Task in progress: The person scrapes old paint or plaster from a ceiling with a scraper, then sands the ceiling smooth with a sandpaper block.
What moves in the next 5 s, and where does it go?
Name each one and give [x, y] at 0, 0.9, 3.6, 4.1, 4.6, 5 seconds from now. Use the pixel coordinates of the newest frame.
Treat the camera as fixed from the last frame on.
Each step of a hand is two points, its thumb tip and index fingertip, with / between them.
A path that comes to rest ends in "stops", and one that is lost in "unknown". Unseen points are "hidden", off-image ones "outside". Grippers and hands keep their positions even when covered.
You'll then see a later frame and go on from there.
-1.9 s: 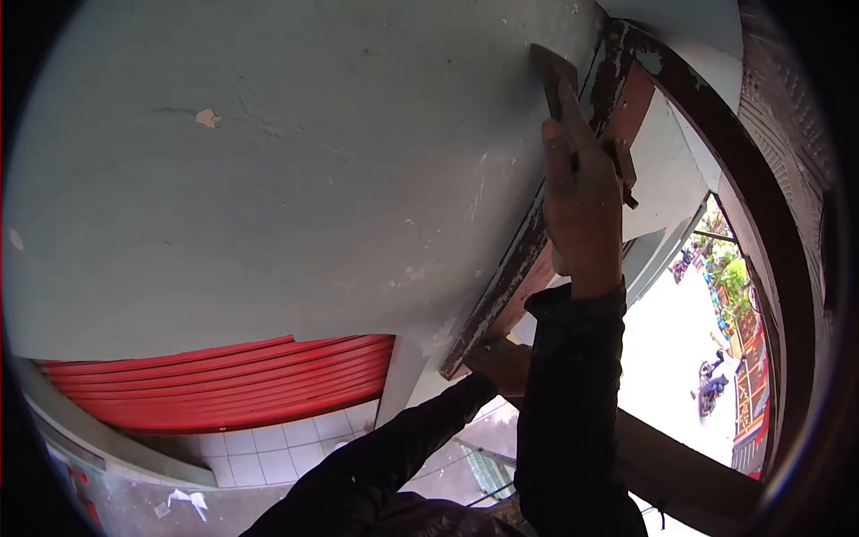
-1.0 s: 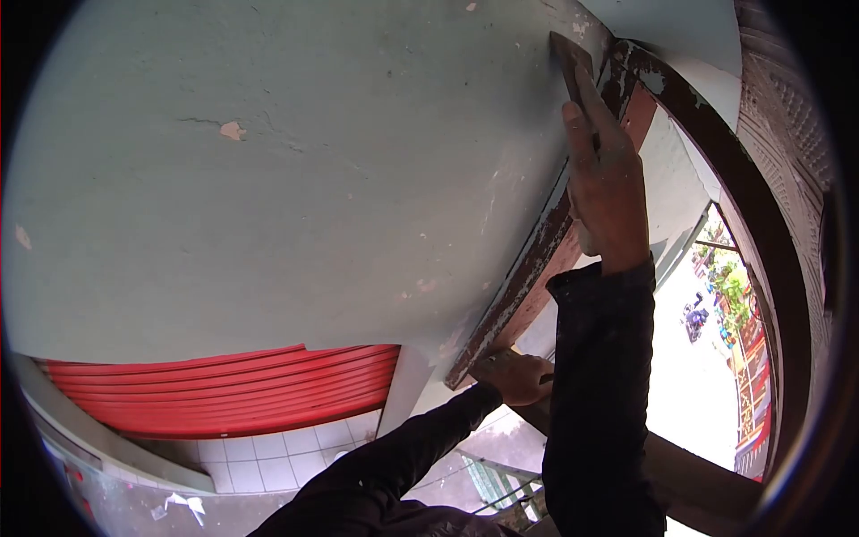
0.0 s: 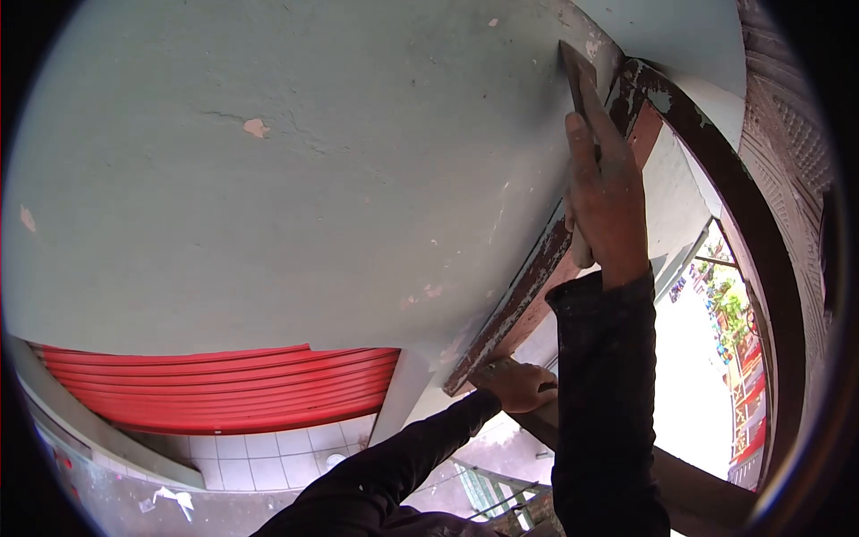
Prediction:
metal scraper with wooden handle: [582, 102] [560, 174] [480, 178] [460, 138] [418, 297] [400, 321]
right hand: [575, 114]/[582, 87] [546, 200]/[565, 162] [459, 178]/[480, 116] [417, 139]/[455, 88] [405, 302]/[418, 248] [386, 328]/[397, 279]

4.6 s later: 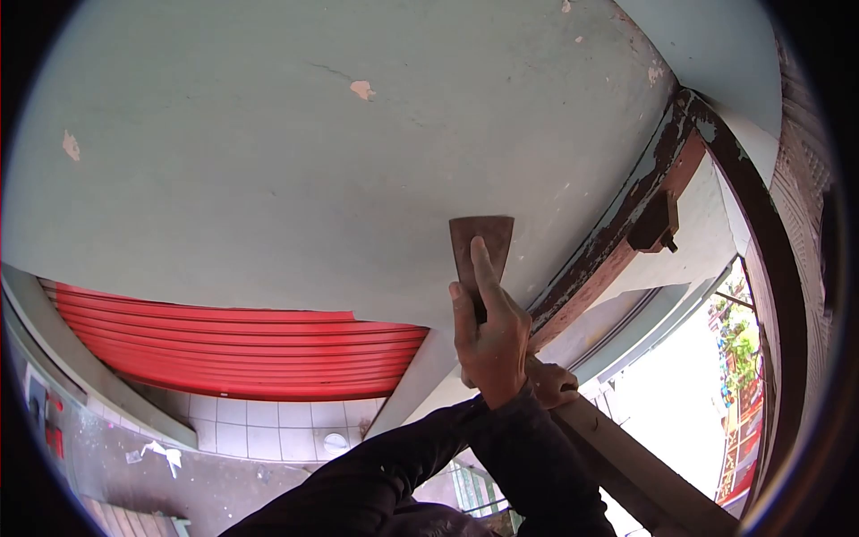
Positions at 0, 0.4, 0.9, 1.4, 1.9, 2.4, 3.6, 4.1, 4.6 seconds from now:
metal scraper with wooden handle: [481, 275] [457, 297] [446, 299] [466, 333] [522, 388] [517, 479] [421, 389] [413, 288] [430, 300]
left hand: [572, 398]/[569, 390] [569, 398]/[566, 389] [566, 396]/[563, 389] [570, 397]/[566, 390] [570, 393]/[566, 387] [574, 394]/[571, 388] [416, 399]/[414, 377] [391, 303]/[413, 281] [412, 316]/[436, 297]
right hand: [467, 279]/[489, 229] [441, 303]/[461, 257] [429, 307]/[442, 263] [453, 345]/[467, 306] [513, 412]/[521, 371] [509, 497]/[518, 463] [577, 469]/[599, 449] [626, 465]/[651, 448] [624, 464]/[649, 449]

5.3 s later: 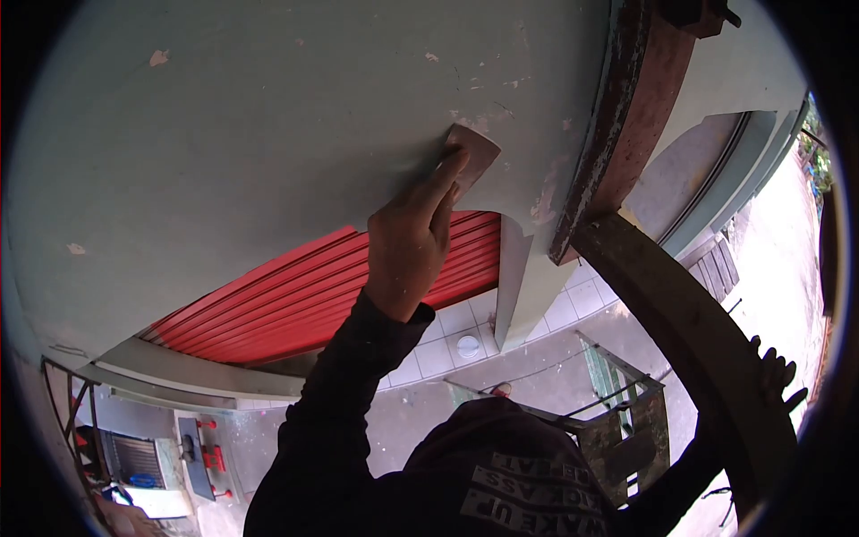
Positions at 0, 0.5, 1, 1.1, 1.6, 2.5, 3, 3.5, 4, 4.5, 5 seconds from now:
metal scraper with wooden handle: [460, 164] [476, 166] [456, 194] [451, 224] [331, 268] [369, 236] [528, 212] [434, 214] [538, 207] [541, 250] [550, 232]
left hand: [448, 189]/[456, 156] [474, 195]/[482, 179] [459, 216]/[470, 204] [453, 239]/[462, 227] [327, 287]/[317, 251] [361, 254]/[368, 212] [510, 229]/[538, 195] [423, 235]/[437, 193] [526, 223]/[541, 187] [540, 249]/[533, 246] [549, 231]/[548, 233]
right hand: [733, 369]/[758, 352] [728, 364]/[759, 346] [733, 364]/[763, 353] [735, 362]/[765, 352] [739, 363]/[760, 347] [737, 363]/[757, 344] [729, 359]/[756, 342] [734, 359]/[761, 343] [731, 360]/[766, 334] stops

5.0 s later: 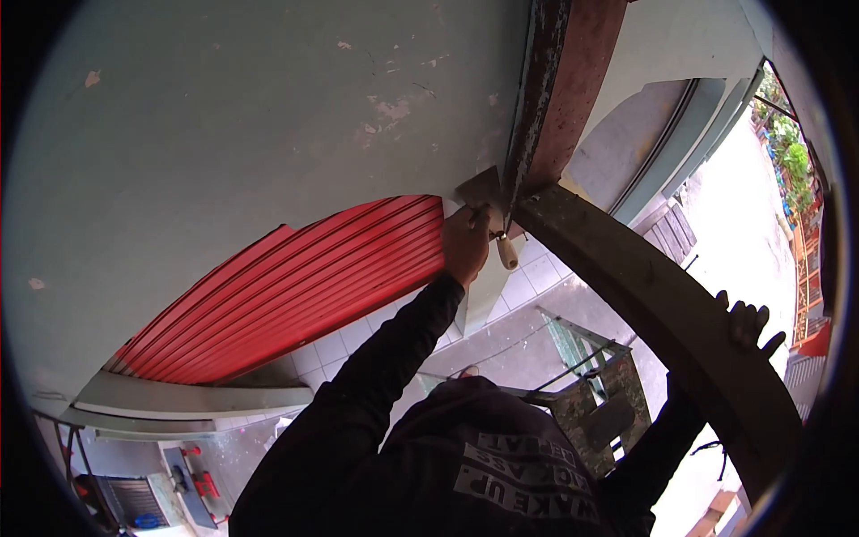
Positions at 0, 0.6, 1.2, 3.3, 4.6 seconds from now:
metal scraper with wooden handle: [490, 209] [483, 197] [481, 207] [476, 191] [598, 395]
left hand: [489, 209]/[489, 211] [481, 201]/[484, 207] [478, 206]/[482, 211] [469, 206]/[486, 174] [593, 393]/[593, 392]
right hand: [707, 319]/[729, 289] [702, 316]/[730, 284] [700, 306]/[731, 274] [768, 326]/[757, 338] [583, 419]/[586, 405]

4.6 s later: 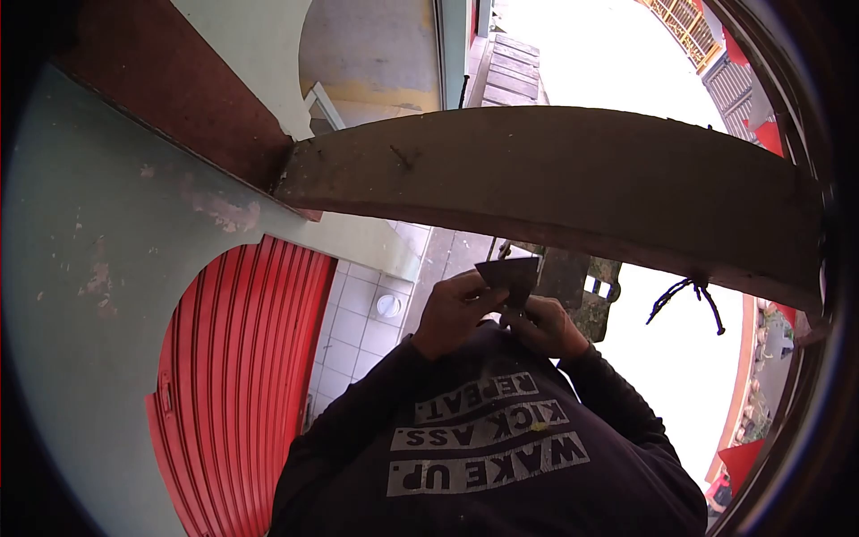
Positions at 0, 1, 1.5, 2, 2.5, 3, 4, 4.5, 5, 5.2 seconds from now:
worn dark sandpaper block: hidden hidden [547, 264] [447, 301] [387, 295] [137, 424] [85, 477] hidden hidden hidden
left hand: [496, 293]/[497, 289] [437, 296]/[444, 291] [415, 306]/[422, 300] [438, 317]/[440, 289] [389, 312]/[385, 291] [152, 436]/[126, 453] unknown
right hand: [515, 318]/[509, 300] [542, 278]/[555, 259] [537, 266]/[539, 259] [478, 312]/[471, 271] [467, 303]/[470, 239] [573, 180]/[608, 117] [586, 128]/[576, 86] [549, 86]/[567, 47] [590, 97]/[552, 66] [638, 119]/[580, 93]

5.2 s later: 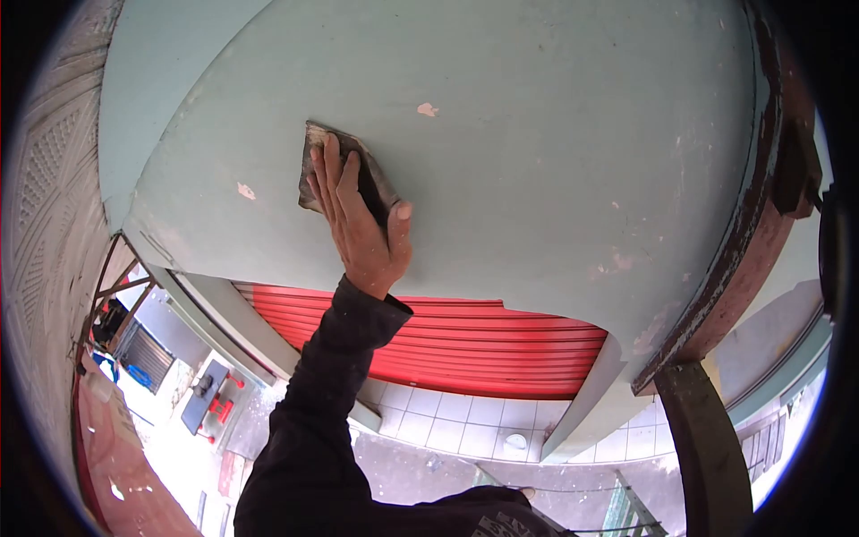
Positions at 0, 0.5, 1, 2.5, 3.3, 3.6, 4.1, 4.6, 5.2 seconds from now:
worn dark sandpaper block: [344, 177] [345, 173] [383, 63] [496, 33] [595, 80] [640, 82] [659, 13] [710, 56] [720, 54]
left hand: [413, 204]/[351, 148] [426, 184]/[346, 132] [465, 67]/[407, 3] [529, 106]/[594, 37] [590, 133]/[661, 73] [642, 140]/[704, 83] [692, 88]/[733, 33] [717, 101]/[757, 59] [731, 98]/[761, 55]

